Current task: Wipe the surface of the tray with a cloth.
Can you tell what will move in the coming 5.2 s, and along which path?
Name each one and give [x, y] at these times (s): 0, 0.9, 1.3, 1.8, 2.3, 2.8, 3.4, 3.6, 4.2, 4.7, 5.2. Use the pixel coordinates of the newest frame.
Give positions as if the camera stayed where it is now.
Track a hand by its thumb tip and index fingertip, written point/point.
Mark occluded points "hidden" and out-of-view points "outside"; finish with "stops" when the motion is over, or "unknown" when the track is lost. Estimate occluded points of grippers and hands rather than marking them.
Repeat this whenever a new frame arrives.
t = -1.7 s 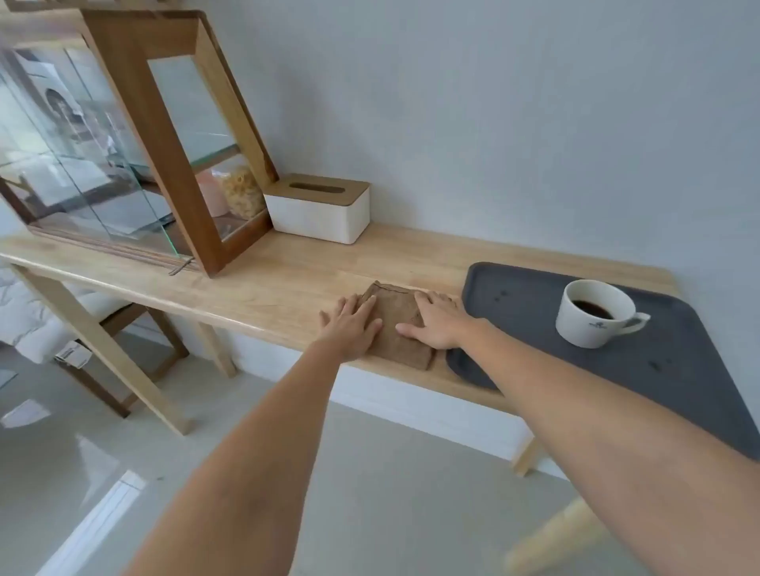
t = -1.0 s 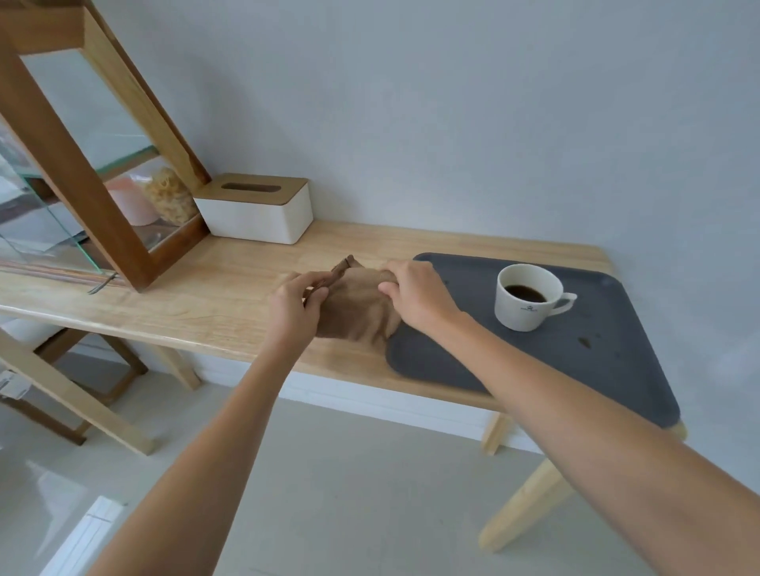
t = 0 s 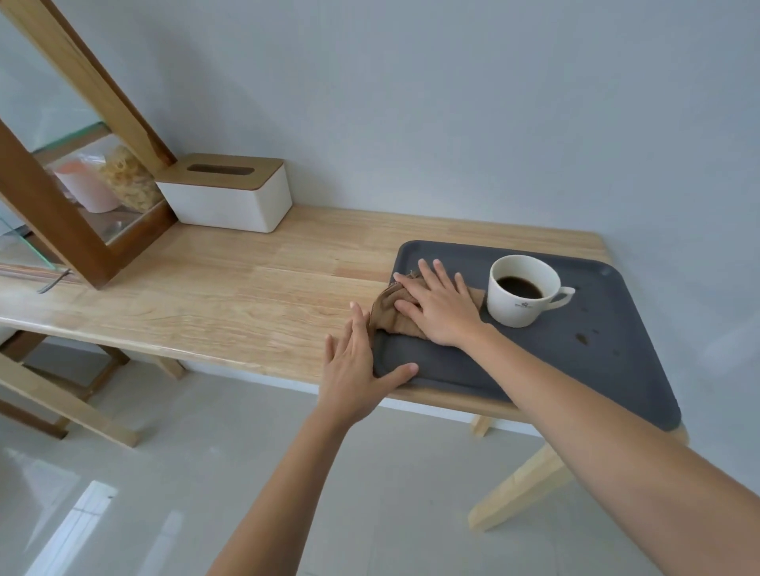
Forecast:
brown cloth: [410, 309] [422, 276] [422, 296] [424, 279] [435, 328] [479, 353] [536, 363] stops
white coffee cup: [521, 291] [521, 291] [521, 291] [521, 291] [521, 291] [521, 291] [521, 291] [521, 291] [516, 291] [454, 254] [438, 255]
left hand: [417, 362]/[352, 299] [431, 380]/[375, 309] [431, 379]/[378, 308] [428, 377]/[375, 310] [429, 379]/[374, 309] [427, 378]/[376, 310] [429, 378]/[376, 311] [462, 321]/[418, 262] [514, 296]/[501, 272] [450, 259]/[446, 242] [433, 258]/[426, 249]
right hand: [399, 301]/[398, 274] [401, 277]/[410, 252] [404, 293]/[406, 266] [410, 276]/[415, 255] [421, 333]/[419, 298] [480, 360]/[466, 323] [541, 371]/[523, 340] [585, 309]/[577, 296] [562, 288]/[547, 271] [498, 253]/[480, 240] [478, 253]/[462, 240]

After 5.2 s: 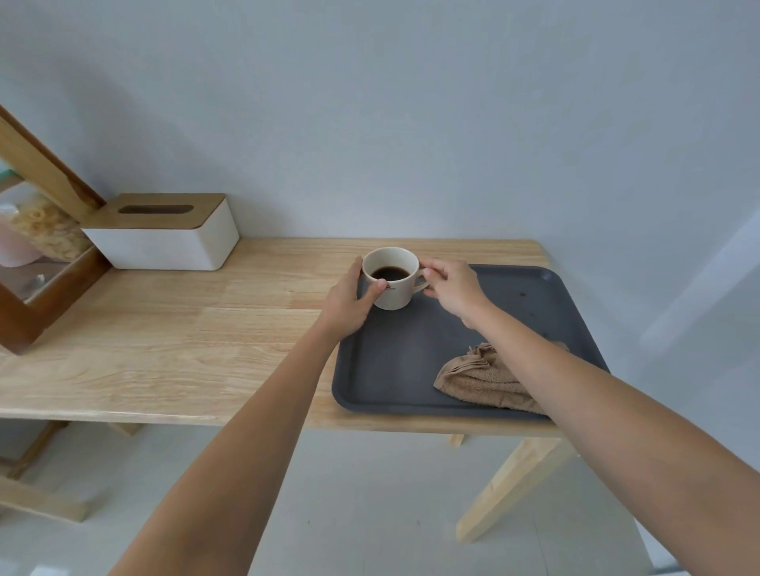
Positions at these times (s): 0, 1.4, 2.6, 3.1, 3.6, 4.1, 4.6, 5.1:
brown cloth: [495, 380] [480, 288] [511, 297] [525, 357] [493, 287] [490, 358] [514, 287] [497, 363]
left hand: [386, 282]/[379, 273] [416, 358]/[380, 324] [415, 357]/[379, 324] [418, 358]/[384, 325] [415, 358]/[382, 325] [406, 357]/[385, 325] stops
right hand: [429, 272]/[412, 260] [452, 284]/[457, 262] [494, 293]/[498, 269] [515, 350]/[509, 316] [474, 284]/[451, 268] [475, 368]/[445, 352] [497, 286]/[476, 274] [490, 370]/[459, 351]

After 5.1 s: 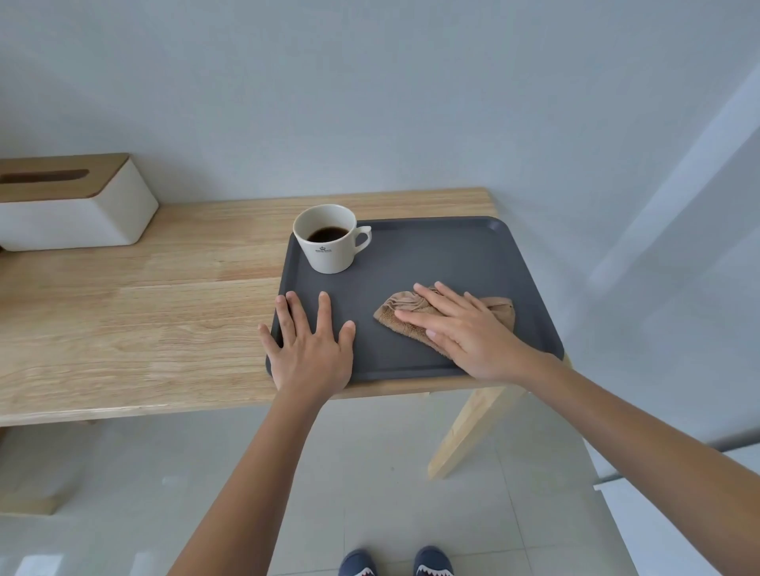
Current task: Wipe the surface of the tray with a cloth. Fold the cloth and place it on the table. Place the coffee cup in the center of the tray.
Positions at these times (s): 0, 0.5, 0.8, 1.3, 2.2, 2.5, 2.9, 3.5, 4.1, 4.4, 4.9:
brown cloth: [442, 318] [468, 237] [444, 282] [447, 317] [453, 271] [374, 259] [218, 273] [179, 341] [201, 337] [191, 341] [191, 341]
left hand: [346, 320]/[320, 289] [346, 320]/[321, 289] [347, 320]/[320, 291] [366, 321]/[344, 287] [410, 282]/[408, 290] [346, 211]/[329, 246] [185, 202]/[178, 219] [97, 343]/[141, 319] [192, 370]/[181, 304] [225, 299]/[201, 247] [301, 254]/[307, 224]
right hand: [433, 326]/[401, 309] [448, 237]/[431, 220] [426, 284]/[404, 263] [501, 320]/[480, 292] [479, 217]/[509, 236] [428, 188]/[424, 207] [261, 241]/[288, 241] [194, 327]/[204, 317] [228, 368]/[225, 293] [255, 295]/[248, 266] [376, 232]/[359, 220]

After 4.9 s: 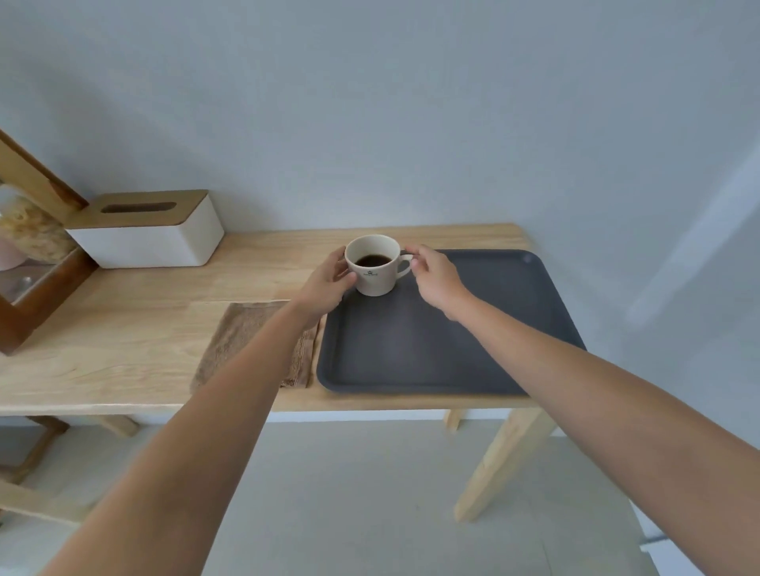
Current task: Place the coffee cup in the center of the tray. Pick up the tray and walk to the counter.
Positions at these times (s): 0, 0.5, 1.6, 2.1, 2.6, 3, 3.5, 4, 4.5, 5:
dark gray tray: [442, 322] [442, 322] [442, 322] [455, 323] [453, 325] [460, 330] [541, 329] outside outside outside
white coffee cup: [373, 265] [408, 271] [451, 292] [451, 292] [452, 292] [465, 296] [554, 292] outside outside outside
left hand: [350, 278]/[356, 252] [387, 279]/[386, 252] [403, 298]/[389, 269] [343, 310]/[340, 286] [345, 303]/[340, 286] [357, 300]/[348, 291] [433, 277]/[424, 275] [637, 313]/[620, 308] outside outside
right hand: [417, 260]/[402, 250] [459, 267]/[436, 257] [517, 290]/[501, 277] [547, 313]/[543, 288] [557, 313]/[559, 287] [575, 321]/[574, 294] [694, 347]/[698, 315] outside unknown

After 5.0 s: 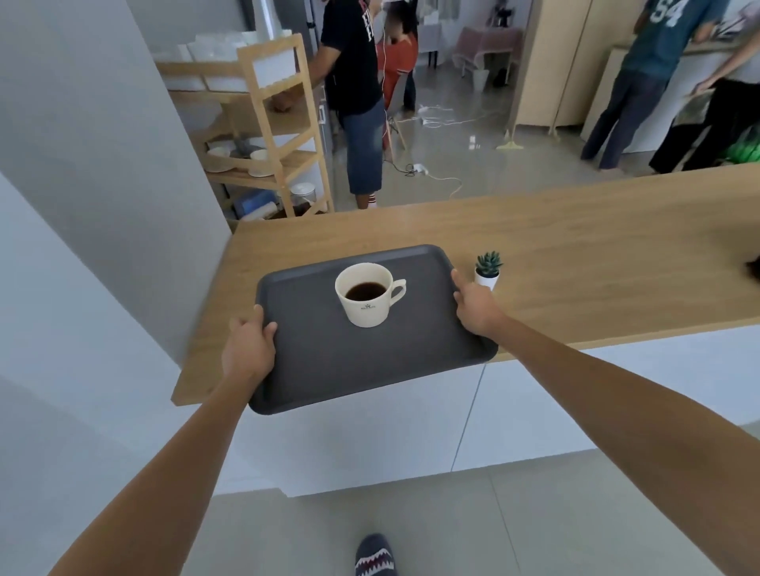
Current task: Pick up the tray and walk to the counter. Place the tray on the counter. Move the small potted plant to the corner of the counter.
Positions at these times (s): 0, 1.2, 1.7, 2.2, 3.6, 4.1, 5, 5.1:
dark gray tray: [366, 328] [380, 315] stops
white coffee cup: [365, 295] [379, 293] [381, 296] [379, 289] [372, 286] stops
small succulent in white pot: [487, 271] [487, 271] [487, 271] [487, 271] [487, 271] [487, 271] [484, 247] [475, 234]
left hand: [270, 322]/[261, 311] [309, 301]/[300, 291] [307, 303]/[298, 292] [375, 300]/[362, 272] [381, 263]/[359, 236] [451, 244]/[449, 236] [465, 255]/[474, 250] [456, 242]/[465, 238]
right hand: [460, 293]/[457, 266] [451, 299]/[449, 273] [453, 303]/[449, 280] [388, 302]/[393, 278] [416, 283]/[420, 254] [511, 249]/[509, 237] [502, 261]/[491, 255] [493, 248]/[480, 242]

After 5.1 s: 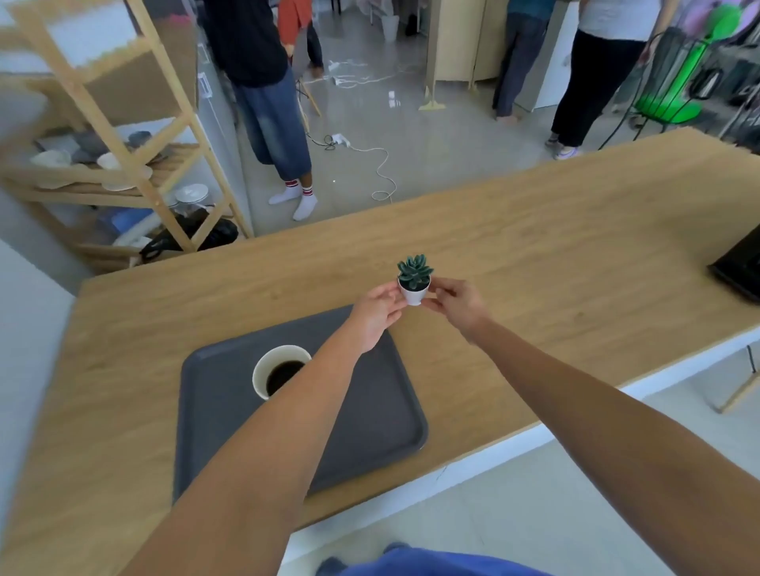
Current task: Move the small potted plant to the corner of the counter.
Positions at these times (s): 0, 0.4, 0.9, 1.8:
small succulent in white pot: [414, 279] [292, 252] [139, 280] [81, 275]
left hand: [392, 298]/[403, 286] [275, 273]/[285, 261] [122, 300]/[129, 291] [79, 294]/[80, 277]
right hand: [440, 296]/[422, 287] [321, 265]/[304, 259] [166, 292]/[148, 287] [105, 290]/[103, 276]

